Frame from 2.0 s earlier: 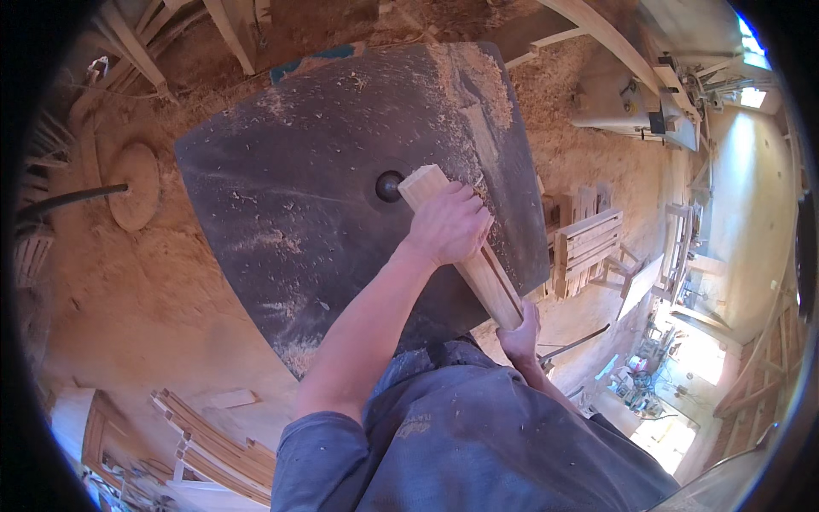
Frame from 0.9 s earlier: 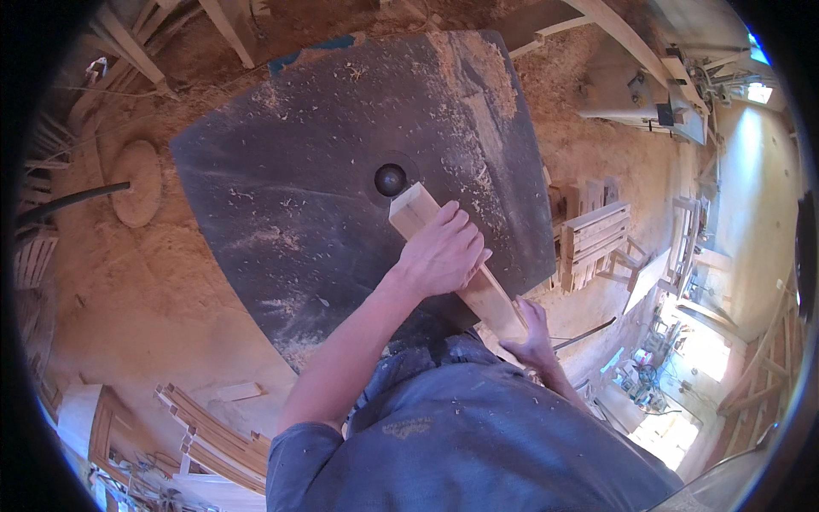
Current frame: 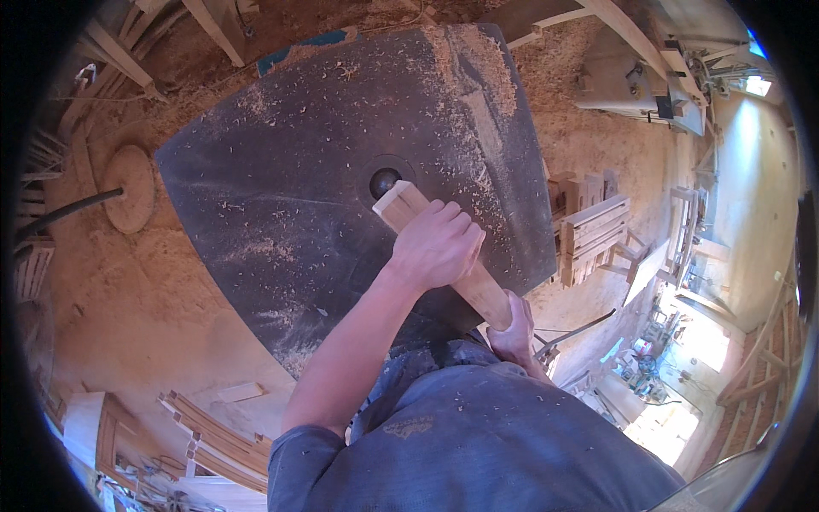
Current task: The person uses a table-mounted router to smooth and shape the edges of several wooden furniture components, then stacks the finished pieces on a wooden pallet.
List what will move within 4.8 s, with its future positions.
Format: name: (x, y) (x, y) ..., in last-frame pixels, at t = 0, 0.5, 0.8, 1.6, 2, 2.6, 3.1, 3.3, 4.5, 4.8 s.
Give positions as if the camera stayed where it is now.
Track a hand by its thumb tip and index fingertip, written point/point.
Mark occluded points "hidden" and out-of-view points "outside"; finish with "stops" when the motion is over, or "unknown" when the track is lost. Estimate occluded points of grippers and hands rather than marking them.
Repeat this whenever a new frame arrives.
curved wooden rail with groove and tenons: (445, 256) (456, 263) (463, 246) (442, 263) (459, 251) (452, 251) (430, 272) (435, 288) (462, 277) (451, 268)
left hand: (478, 239)/(463, 244) (487, 259)/(487, 244) (498, 236)/(482, 233) (469, 248)/(460, 248) (490, 240)/(479, 233) (478, 236)/(468, 236) (438, 257)/(434, 250) (373, 285)/(339, 259) (370, 226)/(334, 205) (356, 216)/(321, 186)
right hand: (494, 323)/(504, 290) (505, 334)/(519, 290) (501, 315)/(520, 283) (491, 322)/(505, 289) (499, 322)/(518, 285) (493, 319)/(509, 288) (489, 320)/(496, 289) (497, 320)/(494, 280) (514, 323)/(521, 303) (507, 320)/(513, 298)

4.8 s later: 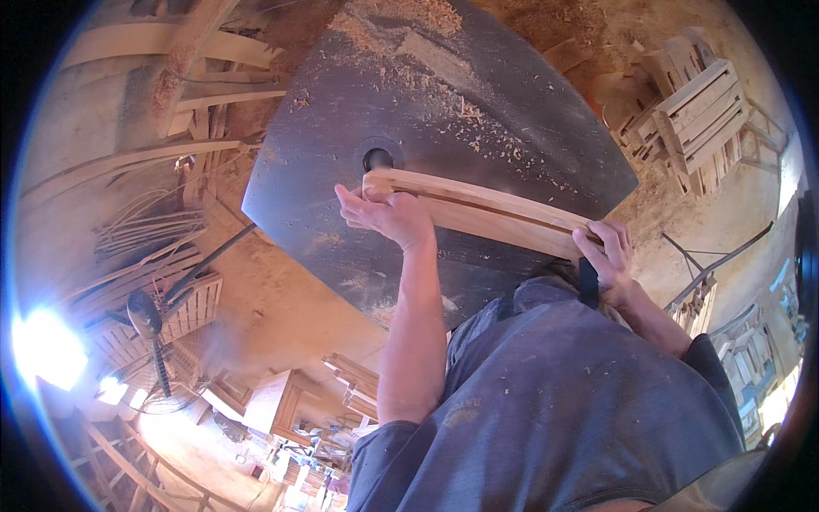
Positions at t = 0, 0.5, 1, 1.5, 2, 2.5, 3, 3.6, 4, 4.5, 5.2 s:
curved wooden rail with groove and tenons: (479, 214) (447, 198) (388, 192) (351, 228) (391, 240) (479, 226) (475, 226) (468, 218) (461, 212) (456, 208) (454, 213)
left hand: (375, 196)/(333, 188) (327, 193)/(300, 193) (267, 214)/(253, 215) (263, 285)/(261, 284) (301, 244)/(288, 248) (369, 203)/(341, 195) (369, 197)/(334, 188) (358, 191)/(324, 188) (347, 191)/(318, 189) (343, 194)/(317, 193) (353, 184)/(313, 200)
right hand: (583, 257)/(575, 232) (553, 232)/(535, 200) (468, 199)/(436, 175) (377, 226)/(350, 216) (486, 254)/(470, 219) (583, 270)/(583, 231) (572, 282)/(578, 242) (569, 270)/(576, 231) (567, 258)/(572, 217) (577, 251)/(571, 211) (573, 255)/(564, 214)

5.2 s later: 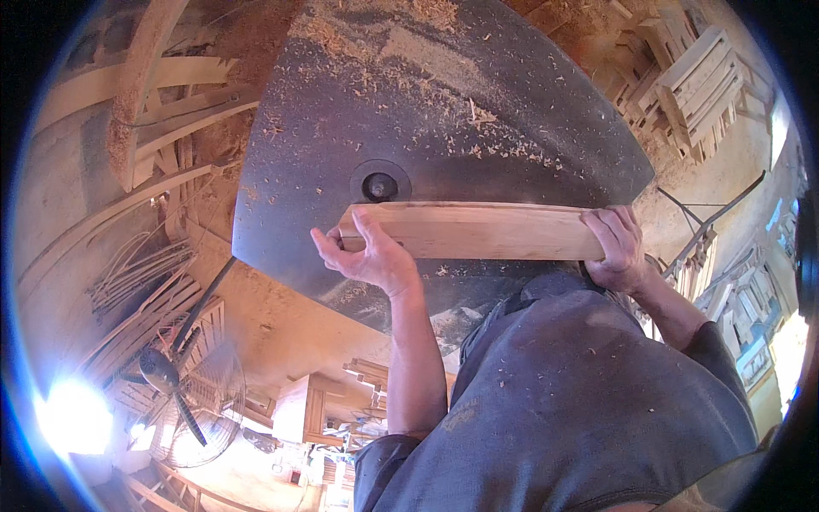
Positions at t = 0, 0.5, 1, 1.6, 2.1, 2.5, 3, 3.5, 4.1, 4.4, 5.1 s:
curved wooden rail with groove and tenons: (473, 230) (462, 226) (454, 221) (446, 220) (432, 220) (420, 220) (399, 224) (387, 231) (374, 245) (367, 251) (362, 259)
left hand: (354, 212)/(311, 234) (335, 219)/(298, 237) (328, 216)/(291, 236) (319, 215)/(288, 233) (303, 219)/(271, 241) (287, 220)/(257, 244) (260, 232)/(238, 249) (257, 261)/(246, 286) (255, 284)/(249, 306) (257, 291)/(252, 314) (258, 299)/(253, 320)
right hand: (595, 252)/(586, 216) (583, 247)/(568, 228) (579, 246)/(563, 224) (573, 237)/(556, 222) (548, 234)/(533, 222) (531, 238)/(511, 222) (482, 236)/(470, 227) (446, 234)/(437, 224) (422, 248)/(402, 235) (407, 255)/(388, 244) (394, 264)/(374, 252)

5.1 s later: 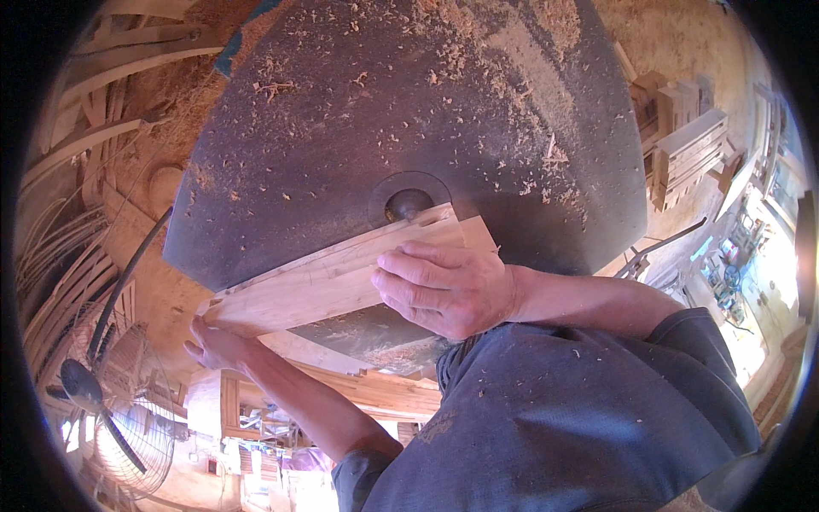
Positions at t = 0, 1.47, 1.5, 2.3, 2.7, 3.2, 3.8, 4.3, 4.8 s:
curved wooden rail with groove and tenons: (340, 278) (651, 313) (648, 306) (530, 287) (504, 274) (497, 269) (492, 263) (471, 251) (440, 248)
left hand: (194, 314)/(186, 335) (717, 377)/(758, 389) (713, 366)/(753, 372) (425, 282)/(381, 284) (385, 255)/(350, 245) (391, 249)/(342, 235) (354, 242)/(296, 236) (270, 224)/(233, 234) (240, 218)/(190, 253)
right hand: (410, 304)/(388, 289) (760, 352)/(773, 302) (762, 358)/(777, 304) (600, 289)/(627, 259) (575, 293)/(589, 271) (570, 301)/(584, 281) (577, 290)/(589, 265) (557, 286)/(560, 282) (533, 289)/(534, 282)

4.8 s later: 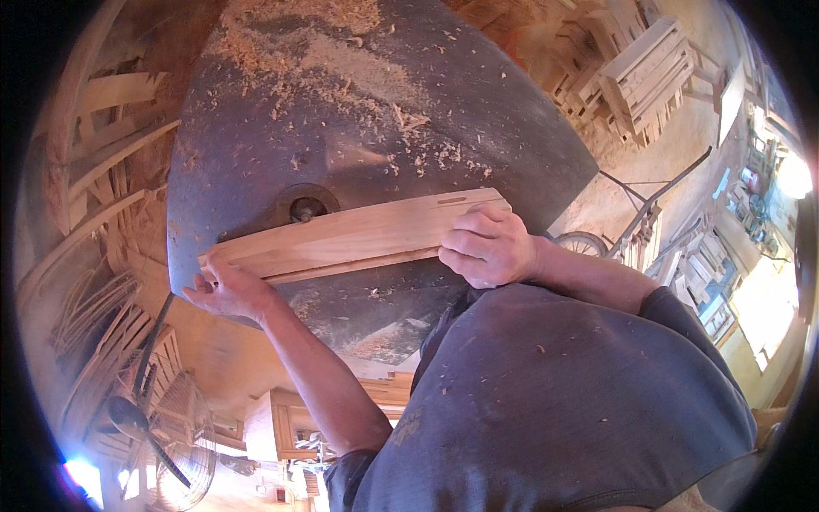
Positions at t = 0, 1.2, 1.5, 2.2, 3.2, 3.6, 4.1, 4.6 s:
curved wooden rail with groove and tenons: (356, 239) (316, 268) (313, 269) (310, 283) (324, 299) (312, 276) (305, 278) (311, 290)
left hand: (210, 251)/(187, 284) (227, 329)/(234, 355) (228, 330)/(237, 358) (240, 348)/(250, 371) (257, 348)/(261, 372) (233, 330)/(232, 340) (229, 334)/(236, 333) (255, 352)/(259, 349)
right hand: (458, 259)/(449, 251) (375, 266)/(360, 263) (376, 269)/(357, 263) (361, 286)/(342, 283) (388, 264)/(372, 229) (378, 237)/(380, 215) (365, 230)/(367, 211) (345, 247)/(350, 230)

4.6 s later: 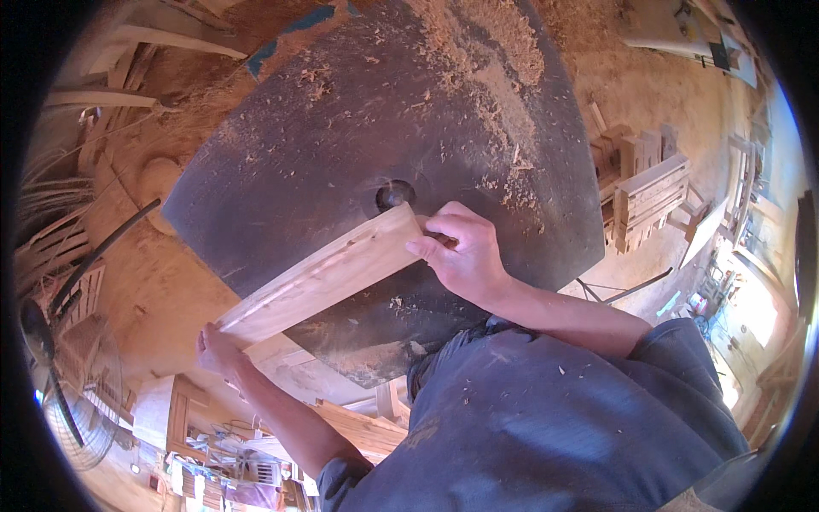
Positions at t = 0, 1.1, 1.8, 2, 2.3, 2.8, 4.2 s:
curved wooden rail with groove and tenons: (320, 279) (328, 370) (488, 417) (514, 418) (559, 384) (582, 375) (550, 370)
left hand: (207, 325)/(211, 324) (247, 396)/(226, 334) (429, 452)/(504, 424) (512, 430)/(550, 423) (582, 384)/(590, 381) (571, 373)/(577, 345) (632, 472)/(627, 469)
right hand: (410, 244)/(421, 231) (487, 404)/(482, 344) (517, 405)/(541, 395) (508, 417)/(533, 393) (509, 412)/(535, 390) (538, 391)/(547, 374) (556, 371)/(548, 368)

